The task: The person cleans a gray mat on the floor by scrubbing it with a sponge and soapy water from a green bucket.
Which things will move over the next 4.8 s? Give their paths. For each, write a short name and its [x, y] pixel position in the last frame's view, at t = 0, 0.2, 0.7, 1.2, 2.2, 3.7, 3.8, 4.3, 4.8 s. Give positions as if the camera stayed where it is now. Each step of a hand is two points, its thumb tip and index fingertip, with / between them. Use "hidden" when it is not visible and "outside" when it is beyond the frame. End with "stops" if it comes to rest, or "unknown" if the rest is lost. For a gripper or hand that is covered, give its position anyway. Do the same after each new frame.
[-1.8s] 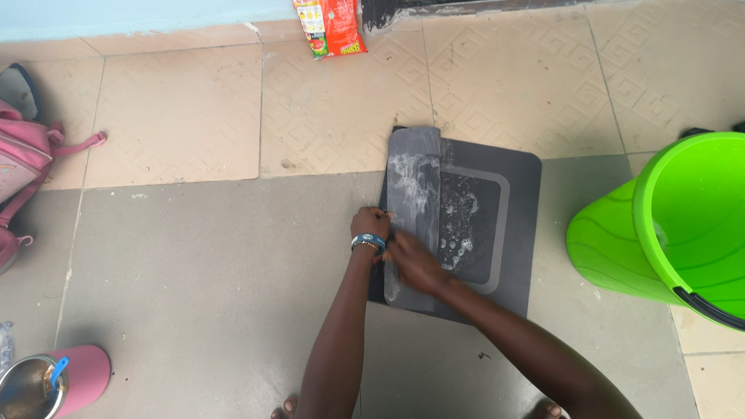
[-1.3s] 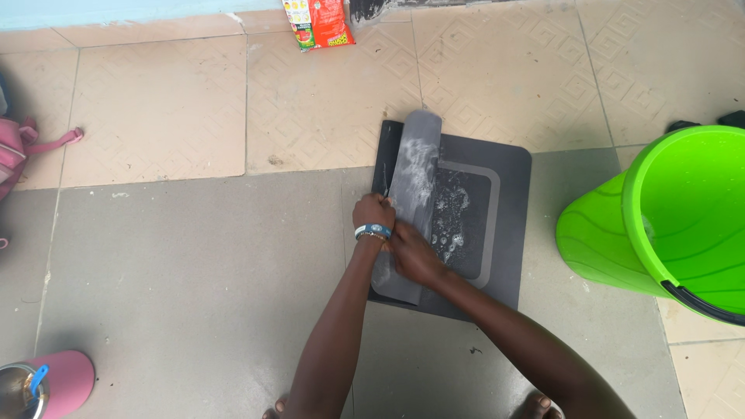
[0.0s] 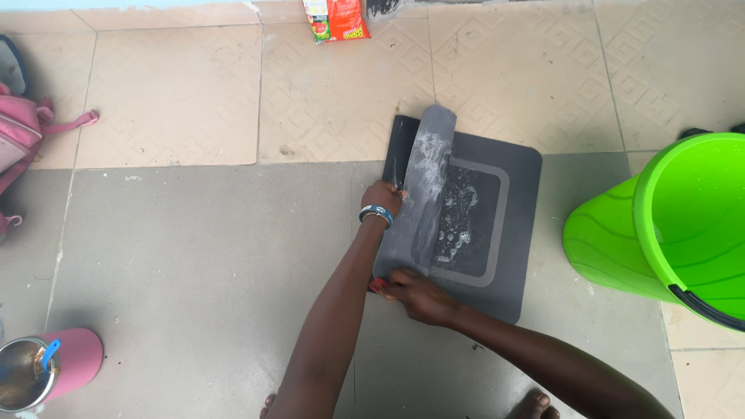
red and orange net sponge: [380, 285] [380, 272] [385, 280] [374, 281] [388, 281] [423, 208] [418, 223] [428, 200] [430, 182]
left hand: [404, 193]/[395, 198] [405, 193]/[396, 198] [407, 193]/[398, 201] [407, 193]/[398, 201] [402, 192]/[396, 197] [393, 241]/[387, 228] [393, 243]/[388, 226] [411, 245]/[395, 218] [412, 256]/[395, 219]
right hand: [396, 294]/[379, 292] [390, 274]/[373, 266] [399, 284]/[382, 276] [382, 286]/[371, 280] [395, 285]/[388, 270] [425, 212]/[431, 207] [418, 227]/[423, 224] [427, 205]/[434, 199] [431, 186]/[438, 177]

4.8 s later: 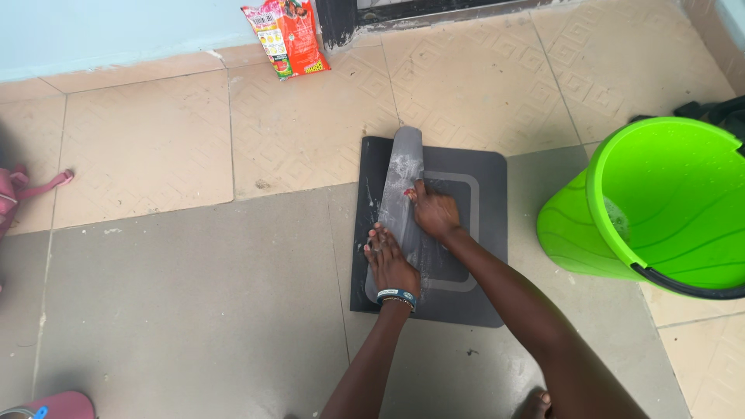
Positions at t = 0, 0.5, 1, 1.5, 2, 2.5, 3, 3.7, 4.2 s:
red and orange net sponge: [411, 192] [408, 182] [405, 197] [405, 209] [394, 198] [394, 180] [385, 205] [411, 177] [406, 206]
left hand: [403, 265]/[382, 231] [420, 245]/[385, 223] [423, 245]/[383, 220] [438, 255]/[386, 222] [435, 249]/[385, 223] stops
right hand: [412, 195]/[417, 186] [413, 190]/[412, 175] [410, 202]/[409, 192] [410, 208]/[407, 205] [401, 202]/[394, 196] [398, 181]/[394, 177] [395, 208]/[388, 202] [416, 183]/[413, 179] [409, 208]/[408, 204]

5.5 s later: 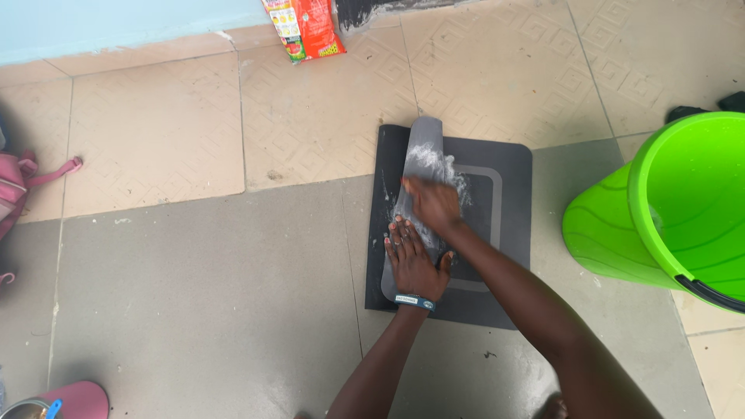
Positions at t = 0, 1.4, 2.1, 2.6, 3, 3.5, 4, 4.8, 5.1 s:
red and orange net sponge: [406, 183] [409, 165] [400, 184] [402, 192] [393, 205] [401, 222] [392, 258] [394, 261] [404, 307]
left hand: [450, 252]/[404, 222] [436, 250]/[405, 226] [382, 236]/[385, 219] [389, 214]/[385, 229] [383, 211]/[384, 219] [404, 217]/[392, 226] [398, 216]/[376, 218] stops
right hand: [419, 190]/[409, 183] [410, 166]/[411, 165] [410, 192]/[402, 184] [407, 193]/[407, 190] [402, 204]/[400, 202] [410, 231]/[407, 226] [393, 266]/[393, 262] [390, 265]/[392, 258] [415, 316]/[410, 308]

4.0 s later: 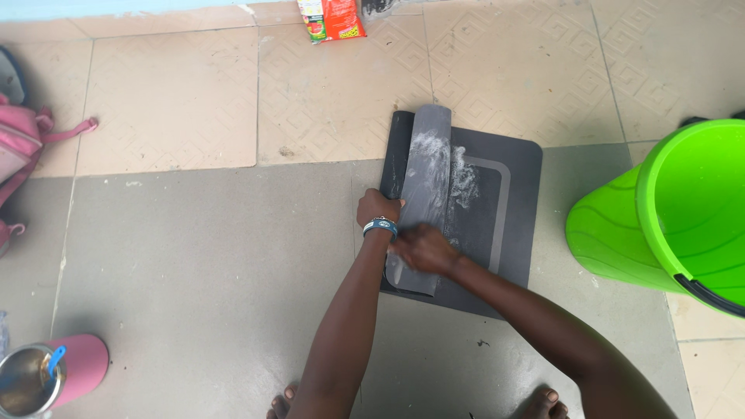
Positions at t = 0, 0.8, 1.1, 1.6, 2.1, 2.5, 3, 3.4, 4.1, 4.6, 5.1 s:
red and orange net sponge: [395, 242] [396, 245] [403, 289] [390, 269] [392, 267] [434, 195] [432, 216] [417, 279] [440, 191] [436, 210] [436, 213]
left hand: [403, 202]/[381, 202] [404, 201]/[383, 198] [404, 201]/[384, 201] [407, 202]/[386, 202] [408, 202]/[388, 205] [410, 202]/[393, 207] [408, 205]/[397, 209] [405, 204]/[398, 208] [404, 202]/[397, 211] [404, 198]/[397, 213] [408, 204]/[396, 217]
right hand: [395, 249]/[395, 246] [392, 248]/[395, 242] [414, 299]/[409, 290] [396, 281]/[381, 277] [397, 278]/[386, 268] [442, 206]/[435, 195] [440, 229]/[438, 225] [429, 287]/[431, 284] [442, 192]/[449, 191] [434, 211]/[445, 211] [435, 214]/[446, 213]

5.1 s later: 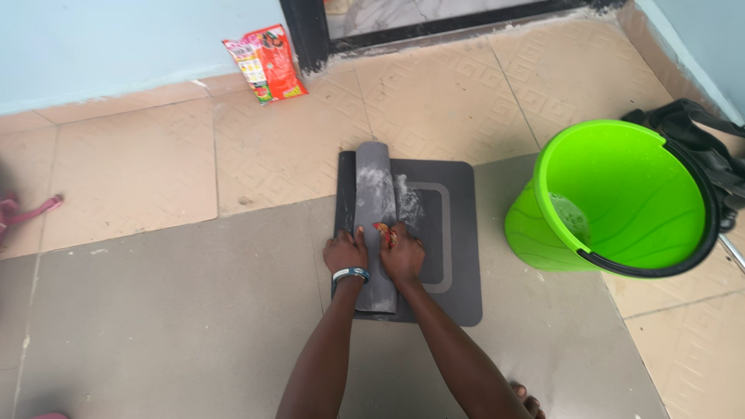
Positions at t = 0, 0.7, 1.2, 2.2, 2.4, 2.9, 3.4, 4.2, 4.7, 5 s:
red and orange net sponge: [384, 233] [381, 220] [363, 242] [382, 234] [365, 259] [364, 253] [356, 257] [390, 227] [424, 220] [419, 222]
left hand: [360, 228]/[351, 243] [360, 236]/[356, 246] [360, 237]/[354, 246] [354, 256]/[351, 259] [347, 242]/[342, 249] [344, 243]/[341, 249] [341, 242]/[339, 248] [333, 239]/[339, 250] [339, 240]/[343, 253] [358, 238]/[325, 245]
right hand: [383, 233]/[394, 231] [385, 214]/[389, 211] [365, 249]/[373, 246] [388, 236]/[385, 225] [361, 258]/[363, 252] [372, 255]/[365, 243] [367, 257]/[361, 249] [387, 230]/[393, 224] [446, 221]/[468, 221] [434, 216]/[442, 217]

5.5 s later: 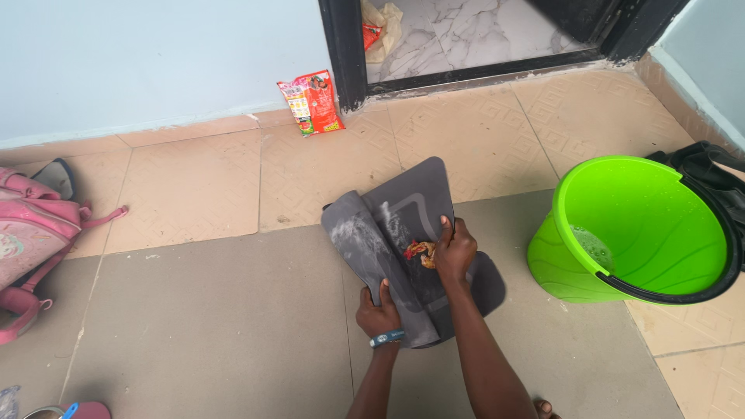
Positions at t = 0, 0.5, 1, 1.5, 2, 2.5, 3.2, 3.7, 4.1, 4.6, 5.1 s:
gray bathroom mat: [411, 258] [420, 269] [389, 268] [368, 267] [371, 270] [408, 264] [361, 235] [361, 220] [383, 218] [365, 238] [369, 234]
red and orange net sponge: [421, 253] [441, 259] [431, 257] [427, 251] [423, 260] [426, 249] [431, 222] [512, 243] [449, 192] [443, 264] [430, 263]
left hand: [385, 280]/[379, 295] [360, 280]/[349, 283] [284, 259]/[279, 259] [258, 276]/[257, 275] [302, 269]/[291, 259] [379, 283]/[385, 274] [251, 270]/[244, 269] [203, 148]/[170, 148] [318, 116]/[307, 110] [318, 259]/[287, 253] [299, 258]/[292, 266]
right hand: [445, 219]/[445, 229] [458, 237]/[485, 226] [434, 261]/[442, 255] [430, 256]/[442, 255] [426, 253]/[432, 262] [404, 188]/[400, 177] [412, 175]/[431, 188] [503, 174]/[513, 205] [441, 149]/[454, 168] [423, 241]/[442, 243] [420, 240]/[446, 230]

